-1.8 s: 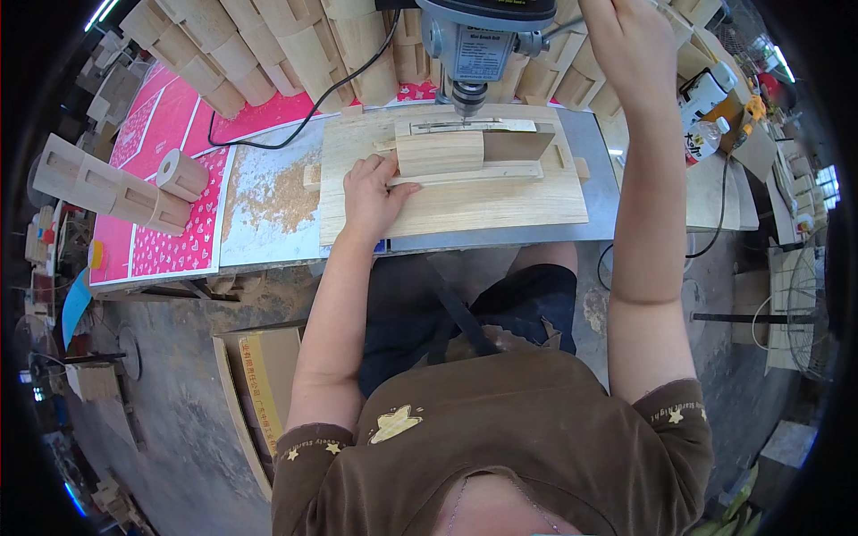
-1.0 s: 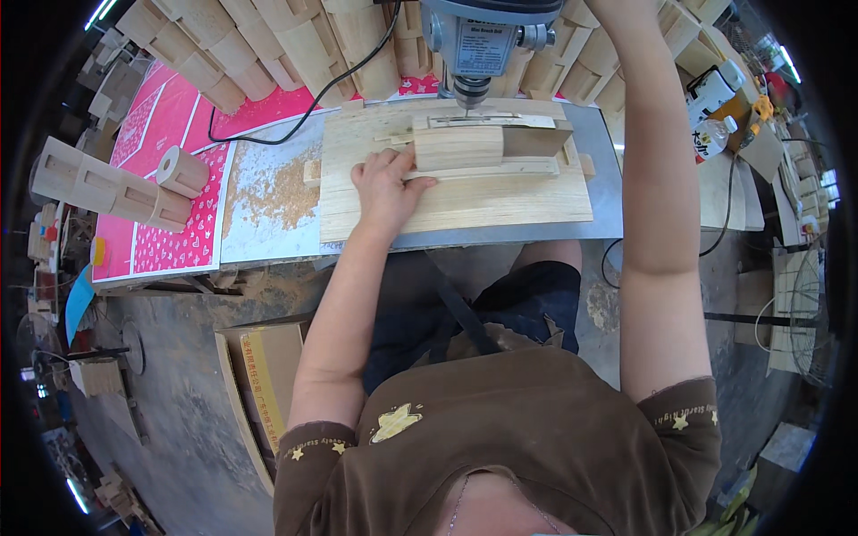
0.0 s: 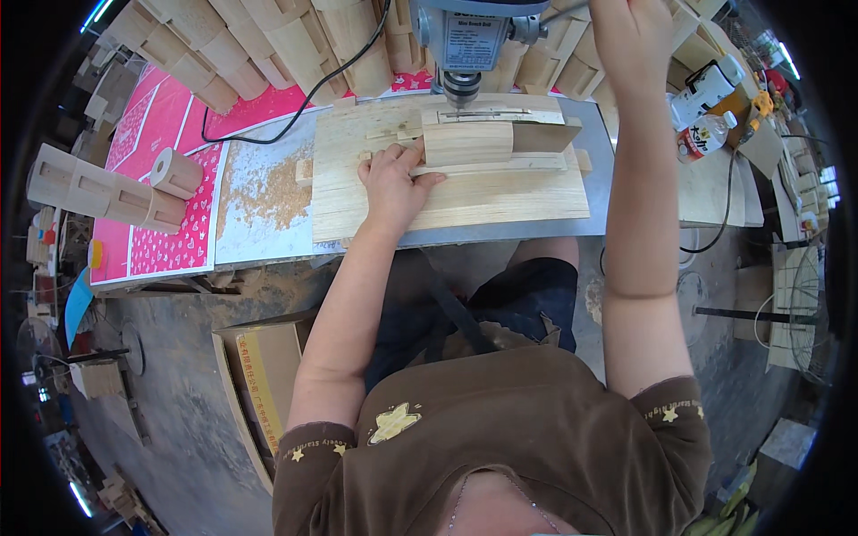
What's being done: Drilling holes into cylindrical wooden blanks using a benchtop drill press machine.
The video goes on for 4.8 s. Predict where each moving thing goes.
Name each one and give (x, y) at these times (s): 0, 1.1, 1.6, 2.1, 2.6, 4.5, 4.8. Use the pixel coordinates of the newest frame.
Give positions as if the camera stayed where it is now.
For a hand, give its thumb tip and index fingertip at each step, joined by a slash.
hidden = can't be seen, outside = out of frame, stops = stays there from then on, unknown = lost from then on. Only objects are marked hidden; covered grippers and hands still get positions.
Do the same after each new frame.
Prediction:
pale grooved wooden cylinder: (468, 139) (386, 184) (459, 164) (443, 136) (437, 138) (468, 134) (467, 137)
wooden drilling jig with metal guide: (526, 145) (497, 177) (516, 170) (499, 138) (496, 144) (519, 142) (524, 142)
metal drill press feed lever: (568, 12) hidden hidden hidden hidden (543, 67) (559, 2)
left hand: (438, 181)/(422, 144) (354, 163)/(355, 187) (436, 200)/(411, 172) (422, 182)/(396, 140) (415, 183)/(397, 144) (442, 175)/(426, 138) (442, 178)/(424, 140)
right hand: outside (520, 162)/(523, 140) (523, 166)/(518, 131) (503, 143)/(503, 100) outside (533, 106)/(527, 107) outside

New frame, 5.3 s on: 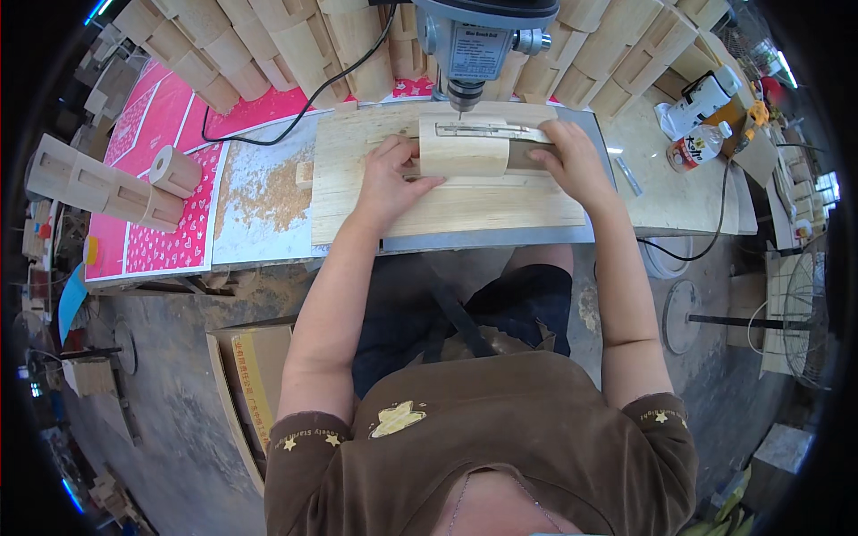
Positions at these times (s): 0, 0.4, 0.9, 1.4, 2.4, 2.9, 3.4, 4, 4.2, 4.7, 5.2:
pale grooved wooden cylinder: (464, 147) (342, 179) (391, 192) (454, 161) (435, 146) (435, 146) (468, 143) (469, 142) (467, 142) (465, 143) (354, 175)
wooden drilling jig with metal guide: (519, 155) (491, 183) (493, 189) (510, 169) (494, 151) (493, 150) (526, 149) (518, 148) (520, 149) (521, 150) (502, 169)
metal drill press feed lever: hidden hidden hidden hidden hidden (543, 75) (544, 75) (544, 76) (545, 77) (548, 21) hidden
left hand: (436, 182)/(421, 155) (307, 171)/(318, 182) (362, 170)/(360, 195) (432, 215)/(407, 174) (409, 189)/(395, 156) (409, 188)/(396, 154) (434, 185)/(422, 153) (439, 185)/(430, 144) (437, 186)/(428, 145) (441, 181)/(423, 148) (327, 188)/(318, 173)
right hand: (534, 153)/(540, 126) (527, 171)/(531, 150) (524, 177)/(527, 156) (529, 166)/(528, 138) outside (531, 121)/(529, 106) outside (531, 119)/(529, 115) (538, 114)/(539, 113) outside/(550, 2) (535, 155)/(538, 133)

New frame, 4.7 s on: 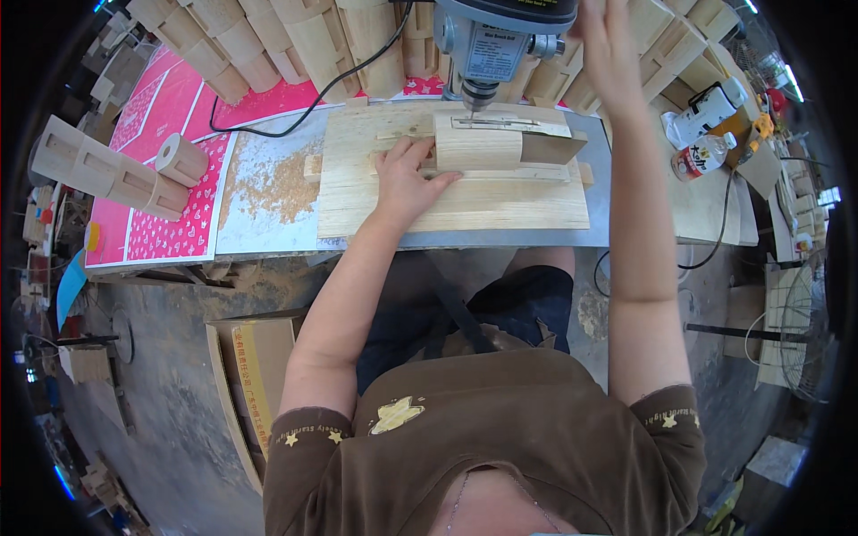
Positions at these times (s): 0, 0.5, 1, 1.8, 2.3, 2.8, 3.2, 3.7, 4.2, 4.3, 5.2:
pale grooved wooden cylinder: (479, 142) (367, 166) (180, 120) (155, 131) stops
pinkish grooved wooden cylinder: hidden hidden hidden outside outside (367, 133) (392, 180) (414, 183) (466, 171) (466, 150) (449, 143)
wooden drilling jig with metal guide: (534, 151) (514, 169) (499, 187) (502, 191) (501, 190) (502, 186) (507, 187) (506, 186) (520, 179) (521, 161) (507, 151)
metal drill press feed lever: (568, 27) hidden hidden hidden hidden hidden hidden hidden hidden hidden (587, 14)
left hand: (453, 178)/(436, 144) (340, 178)/(331, 163) (178, 135)/(160, 128) (191, 54)/(162, 49) outside (356, 147)/(333, 99) (387, 171)/(386, 156) (412, 158)/(403, 156) (453, 216)/(421, 171) (450, 209)/(419, 159) (423, 184)/(415, 144)
right hand: (580, 4)/(572, 8) (547, 157)/(551, 136) (544, 177)/(548, 156) (546, 186)/(551, 164) (538, 186)/(544, 163) (534, 177)/(540, 157) (533, 174)/(536, 151) (529, 175)/(530, 153) (530, 177)/(532, 142) (529, 161)/(530, 126) outside

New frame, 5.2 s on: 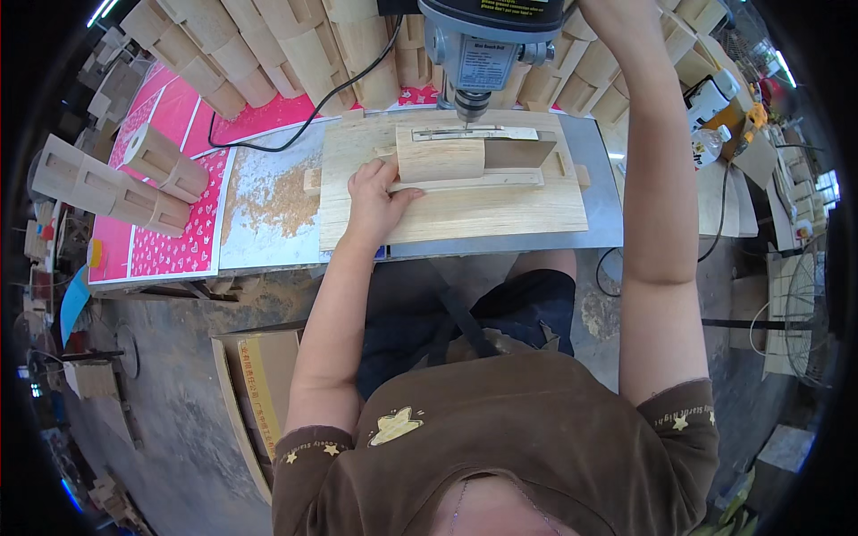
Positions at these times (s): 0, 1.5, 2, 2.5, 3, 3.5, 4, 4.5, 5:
pinkish grooved wooden cylinder: (441, 153) (472, 150) (475, 150) (423, 162) (351, 193) (375, 211) (378, 210) (385, 212) (463, 180)
wooden drilling jig with metal guide: (499, 158) (523, 158) (532, 157) (507, 166) (491, 192) (490, 202) (494, 201) (496, 200) (518, 187)
metal drill press feed lever: (568, 16) (547, 86) (565, 19) hidden hidden hidden hidden hidden hidden
left hand: (417, 196)/(407, 156) (446, 192)/(434, 152) (450, 189)/(435, 153) (400, 193)/(388, 172) (321, 194)/(321, 206) (346, 197)/(344, 219) (353, 201)/(346, 221) (359, 192)/(359, 214) (449, 223)/(418, 193)
right hand: outside (537, 125)/(536, 125) outside (533, 157)/(536, 140) (529, 177)/(529, 157) (526, 185)/(527, 167) (529, 182)/(529, 164) (531, 183)/(533, 164) (536, 181)/(539, 155)

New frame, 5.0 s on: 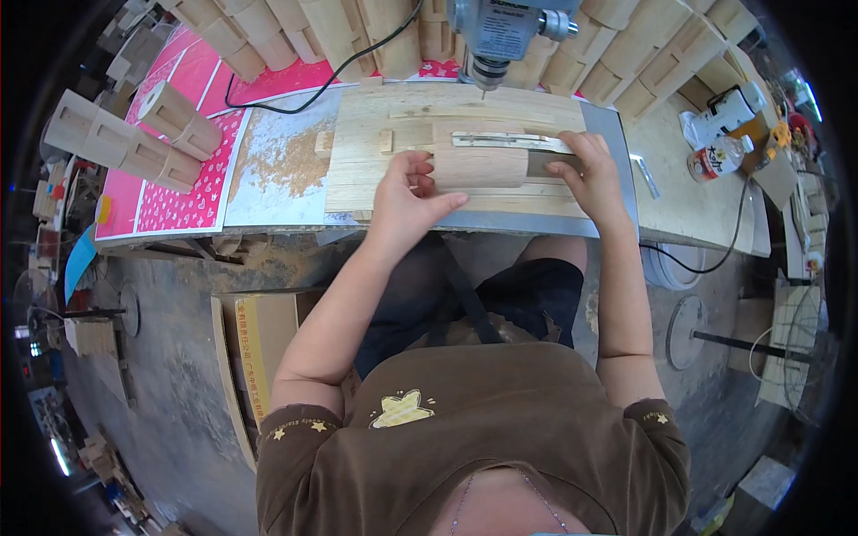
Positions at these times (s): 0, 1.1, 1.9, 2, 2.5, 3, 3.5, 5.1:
pinkish grooved wooden cylinder: (480, 155) (459, 126) (453, 127) (475, 126) (489, 127) (487, 126) (487, 127) (466, 159)
wooden drilling jig with metal guide: (535, 167) (517, 137) (513, 137) (532, 137) (545, 140) (543, 138) (540, 137) (522, 165)
metal drill press feed lever: hidden hidden (591, 31) (579, 9) (580, 51) (592, 33) hidden hidden
left hand: (461, 195)/(432, 163) (431, 167)/(421, 126) (435, 168)/(425, 126) (451, 167)/(439, 125) (460, 166)/(447, 125) (457, 166)/(444, 126) (456, 159)/(443, 128) (419, 143)/(422, 159)
right hand: (553, 164)/(559, 137) outside (622, 12)/(612, 11) outside (592, 76)/(590, 80) (610, 14)/(605, 25) (547, 114)/(553, 96) (533, 165)/(538, 137)

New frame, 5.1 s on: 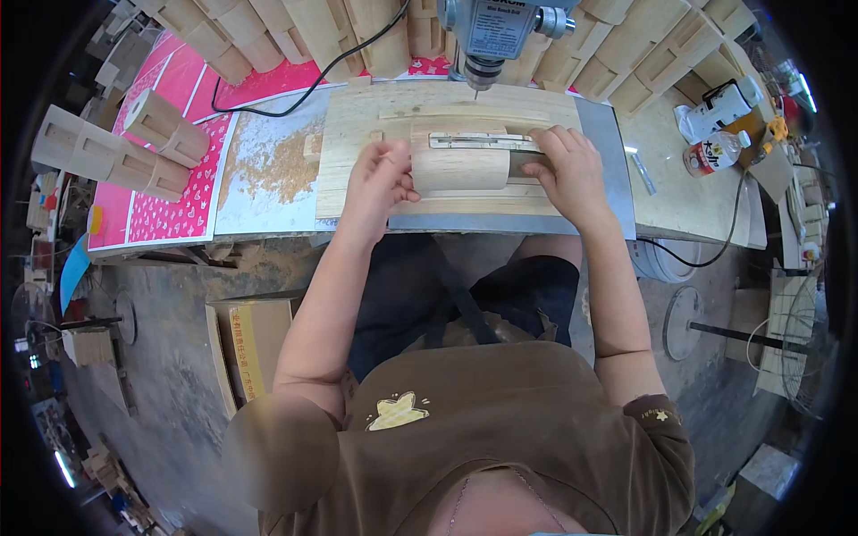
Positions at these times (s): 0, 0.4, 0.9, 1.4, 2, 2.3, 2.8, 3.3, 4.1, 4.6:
pinkish grooved wooden cylinder: (460, 161) (465, 124) (448, 126) (449, 125) (465, 123) (492, 125) (485, 126) (489, 125) (311, 146) (150, 93)
wooden drilling jig with metal guide: (517, 166) (521, 135) (508, 136) (508, 135) (525, 135) (549, 139) (536, 137) (548, 138) (499, 164) (491, 178)
metal drill press feed lever: hidden hidden hidden (576, 42) (601, 12) (595, 5) (568, 64) hidden hidden hidden
left hand: (411, 147)/(415, 162) (446, 173)/(418, 127) (427, 170)/(410, 128) (427, 168)/(408, 134) (441, 166)/(423, 128) (461, 165)/(443, 126) (459, 166)/(441, 127) (465, 163)/(447, 128) (280, 146)/(289, 141) (148, 90)/(128, 88)
right hand: (529, 165)/(533, 137) (528, 129)/(540, 73) outside (588, 57)/(595, 49) outside outside (551, 104)/(547, 96) outside (536, 157)/(542, 133) (532, 176)/(542, 149)

